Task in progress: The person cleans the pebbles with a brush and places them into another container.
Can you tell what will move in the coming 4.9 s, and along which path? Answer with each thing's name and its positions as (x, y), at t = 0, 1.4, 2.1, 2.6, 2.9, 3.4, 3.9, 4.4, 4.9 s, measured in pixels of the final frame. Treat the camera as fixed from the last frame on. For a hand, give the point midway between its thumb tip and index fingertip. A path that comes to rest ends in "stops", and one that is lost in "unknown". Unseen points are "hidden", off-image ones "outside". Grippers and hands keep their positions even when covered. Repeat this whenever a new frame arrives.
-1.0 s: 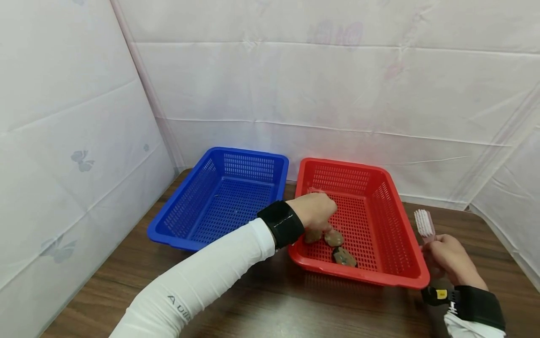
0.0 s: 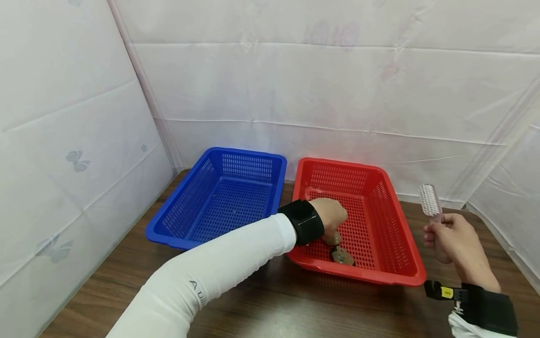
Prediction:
pink brush with white bristles: (435, 214) (442, 200) (443, 200) (442, 199) (442, 199) (438, 200) (432, 200) (422, 198) hidden
left hand: (328, 236) (325, 241) (322, 241) (325, 242) (324, 239) (328, 237) (328, 228) (339, 220) unknown
right hand: (429, 221) (435, 213) (435, 213) (436, 212) (435, 212) (433, 213) (425, 214) (419, 208) unknown

